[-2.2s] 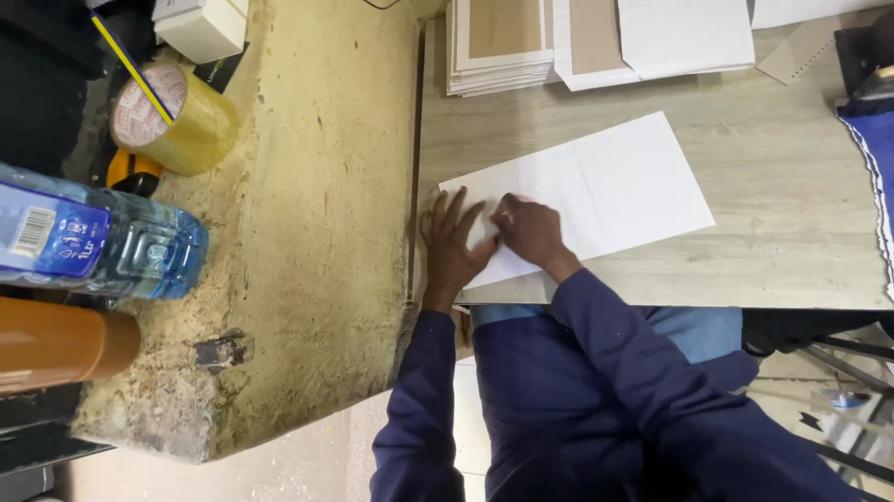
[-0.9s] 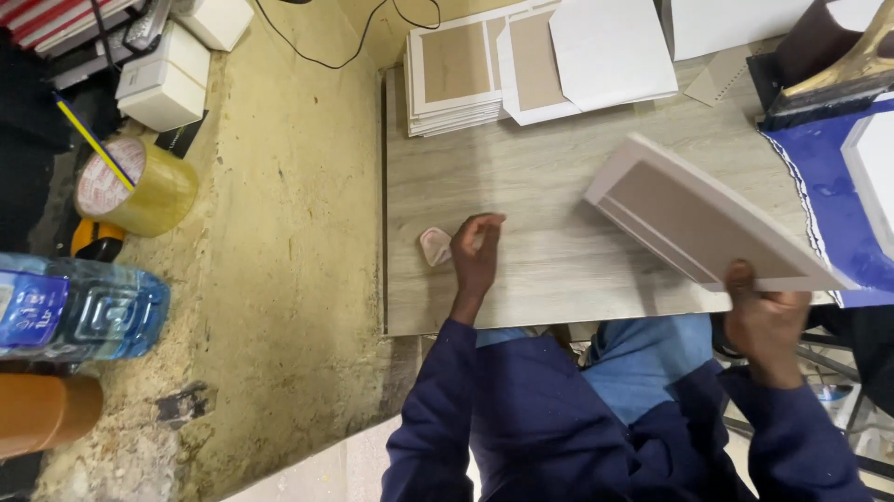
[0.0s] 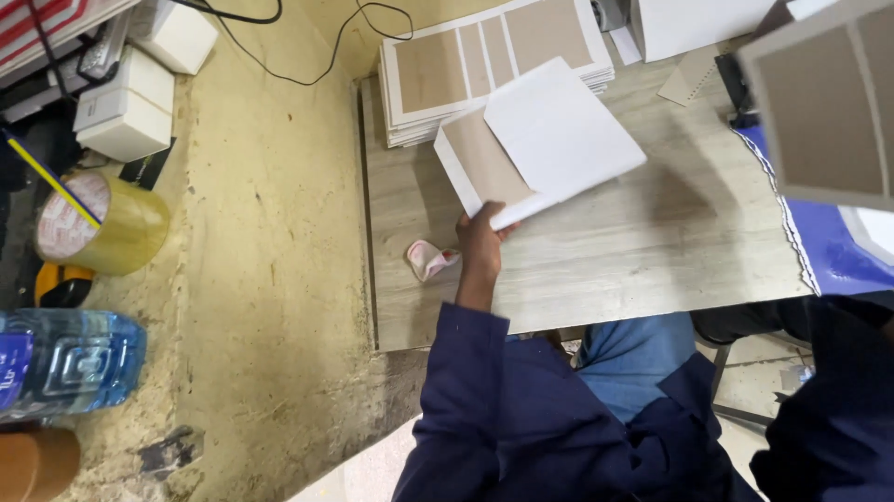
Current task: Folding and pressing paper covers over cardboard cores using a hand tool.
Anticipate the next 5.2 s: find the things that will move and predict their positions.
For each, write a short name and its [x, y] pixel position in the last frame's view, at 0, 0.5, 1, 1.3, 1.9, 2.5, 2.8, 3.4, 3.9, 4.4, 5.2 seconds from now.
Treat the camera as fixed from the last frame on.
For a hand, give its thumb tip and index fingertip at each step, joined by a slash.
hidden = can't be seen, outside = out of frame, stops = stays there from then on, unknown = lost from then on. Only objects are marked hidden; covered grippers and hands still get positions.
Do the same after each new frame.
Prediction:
white paper-wrapped cover board with finished edges: [552, 114] [484, 54] [489, 74] [489, 74] [489, 74] [490, 66] [481, 59] [478, 52] [489, 77] stops
cardboard cover with white paper flaps: [539, 144] [520, 258] [524, 255] [569, 248] [567, 295] [563, 293] [563, 296] [559, 299] [564, 302] stops
small pink and white sock: [429, 259] [429, 259] [429, 259] [429, 259] [429, 259] [429, 259] [429, 259] [429, 259] [429, 259] [426, 247] [476, 136]
left hand: [500, 204]/[491, 203] [500, 311]/[493, 298] [502, 302]/[492, 279] [507, 303]/[497, 276] [440, 340]/[441, 324] [494, 133]/[496, 102] [472, 120]/[484, 92] [482, 128]/[474, 98] [392, 288]/[399, 250] [413, 235]/[415, 226] [496, 194]/[446, 148]

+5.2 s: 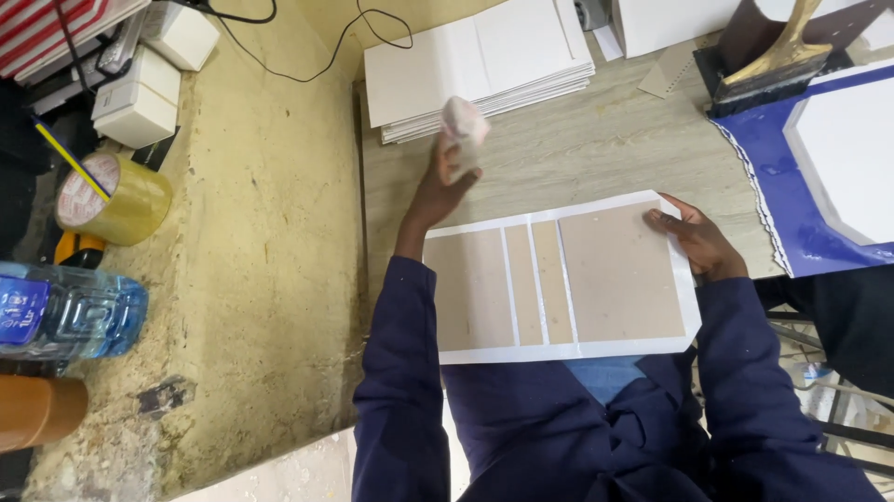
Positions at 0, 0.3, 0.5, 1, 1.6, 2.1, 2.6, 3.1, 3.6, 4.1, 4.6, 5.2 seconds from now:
cardboard cover with white paper flaps: [550, 282] [554, 285] [546, 295] [529, 250] [526, 252] [526, 254] [522, 253] [527, 255] [523, 250] stops
small pink and white sock: [465, 125] [520, 120] stops
left hand: [478, 175]/[434, 135] [481, 251]/[472, 238] [434, 275]/[425, 266] [422, 232]/[417, 222] [483, 211]/[475, 204] [496, 209]/[495, 211] [495, 215]/[487, 197] [493, 216]/[491, 212] [482, 223]/[469, 200] [472, 221]/[474, 214] [459, 225]/[454, 213] [451, 223]/[451, 215]
right hand: [653, 214]/[645, 193] [648, 223]/[638, 202] [637, 229]/[629, 211] [594, 179]/[596, 168] [513, 219]/[517, 192] [513, 217]/[523, 204] [512, 218]/[521, 209] [510, 217]/[503, 200] [512, 216]/[519, 200] [512, 210]/[527, 192] [523, 206]/[529, 181] [530, 205]/[538, 198]

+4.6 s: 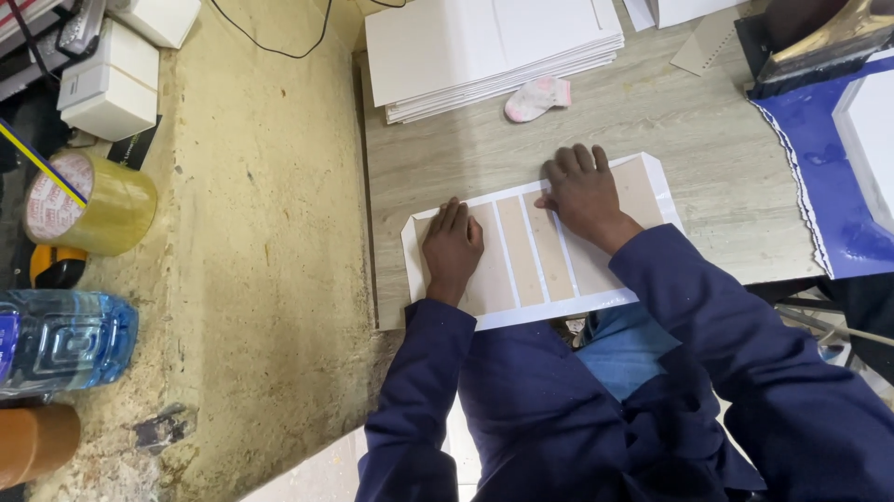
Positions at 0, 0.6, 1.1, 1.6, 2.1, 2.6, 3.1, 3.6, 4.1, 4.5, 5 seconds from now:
small pink and white sock: [536, 99] [536, 99] [536, 99] [536, 99] [536, 99] [505, 134] [615, 148] [526, 171] [449, 193] [451, 209] [586, 104]
left hand: [471, 219]/[465, 205] [463, 216]/[462, 208] [458, 218]/[453, 209] [458, 218]/[453, 216] [457, 219]/[454, 210] [458, 219]/[461, 202] [456, 222]/[461, 210] [455, 220]/[452, 201] [461, 219]/[461, 216] [465, 221]/[463, 242] [534, 347]/[555, 353]
right hand: [541, 198]/[548, 171] [548, 197]/[557, 190] [553, 189]/[574, 168] [569, 190]/[597, 153] [572, 191]/[593, 175] [511, 153]/[507, 145] [621, 159]/[623, 145] [529, 178]/[530, 175] [457, 193]/[458, 194] [462, 209]/[464, 210] [589, 160]/[565, 138]

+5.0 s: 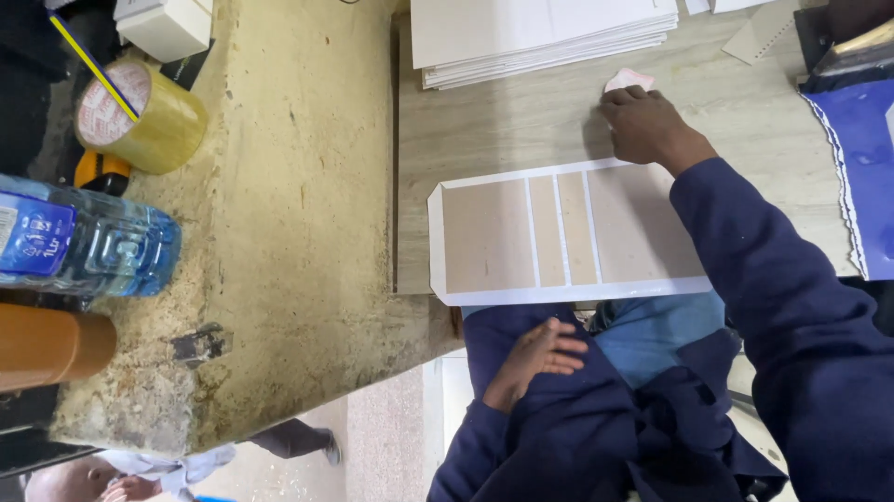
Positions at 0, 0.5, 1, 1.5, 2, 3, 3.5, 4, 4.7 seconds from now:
cardboard cover with white paper flaps: [573, 230] [561, 260] [553, 257] [570, 240] [623, 187] [564, 208] [566, 209] [565, 213] [562, 222]
small pink and white sock: [627, 82] [647, 168] [688, 72] stops
left hand: [553, 322]/[572, 332] [472, 292]/[458, 281] [500, 255]/[495, 239] [543, 306]/[524, 290] [477, 228]/[473, 233] [463, 178]/[461, 173] [464, 179]/[467, 172] [534, 168]/[531, 163] [544, 182]/[550, 154]
right hand: [624, 141]/[601, 117] [608, 166]/[614, 167] [505, 241]/[468, 215] [580, 149]/[597, 156] [723, 43]/[720, 42] [627, 104]/[648, 111] [579, 163]/[593, 138] [552, 178]/[568, 150] [554, 183]/[564, 178]

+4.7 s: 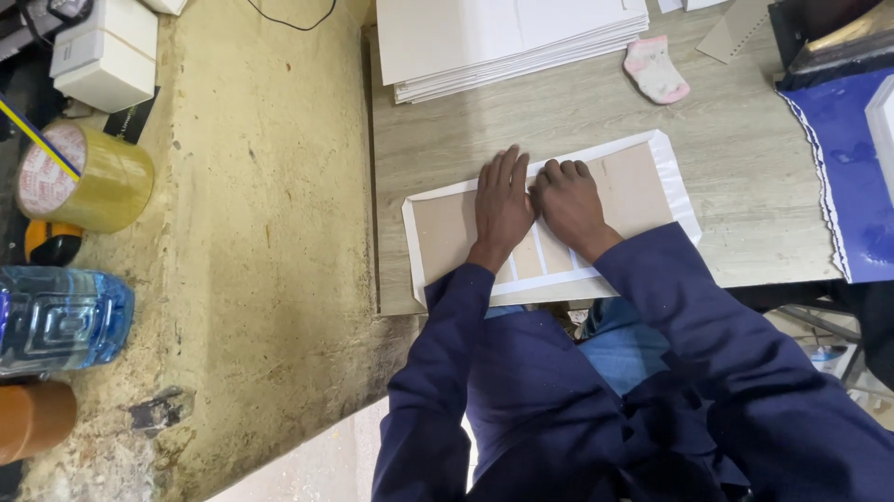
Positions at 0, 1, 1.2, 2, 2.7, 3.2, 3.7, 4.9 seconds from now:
small pink and white sock: [655, 70] [655, 70] [655, 70] [655, 70] [655, 70] [583, 97] [606, 128] [487, 173]
left hand: [524, 187]/[528, 159] [530, 187]/[536, 185] [530, 188]/[536, 183] [518, 194]/[493, 175] [474, 204]/[456, 188] [459, 203]/[454, 187] [462, 200]/[453, 181] [459, 198]/[460, 188]
right hand: [534, 187]/[544, 181] [541, 185]/[572, 147] [543, 184]/[570, 168] [569, 172]/[605, 149] [571, 171]/[605, 151] [583, 125]/[584, 101] [630, 140]/[619, 146] [503, 186]/[498, 183]

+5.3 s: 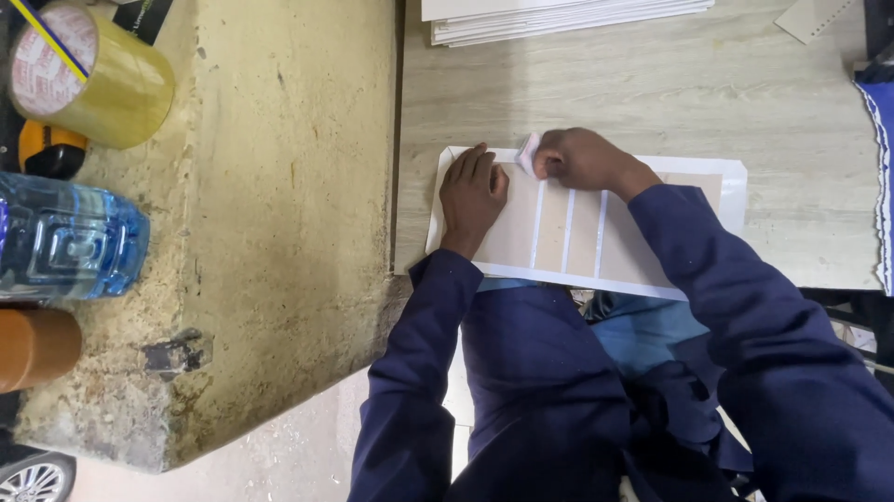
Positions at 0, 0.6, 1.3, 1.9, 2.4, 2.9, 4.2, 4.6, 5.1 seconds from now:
cardboard cover with white paper flaps: [587, 226] [577, 223] [582, 226] [574, 260] [569, 269] [567, 267] [570, 270] [564, 273] [568, 280]
small pink and white sock: [528, 155] [474, 152] [709, 102] [717, 66] stops
left hand: [494, 168]/[492, 155] [504, 175]/[501, 173] [516, 201]/[508, 205] [438, 299]/[441, 287] [462, 189]/[450, 172] [470, 178]/[441, 165] [470, 155]/[469, 144] [473, 159]/[472, 147] [474, 162]/[478, 153]
right hand: [545, 173]/[543, 174] [481, 143]/[482, 147] [755, 59]/[743, 77] [575, 226]/[588, 181] [606, 249]/[630, 217] [606, 194]/[620, 175] [630, 112]/[630, 115] [635, 125]/[629, 127] [638, 129]/[637, 135]

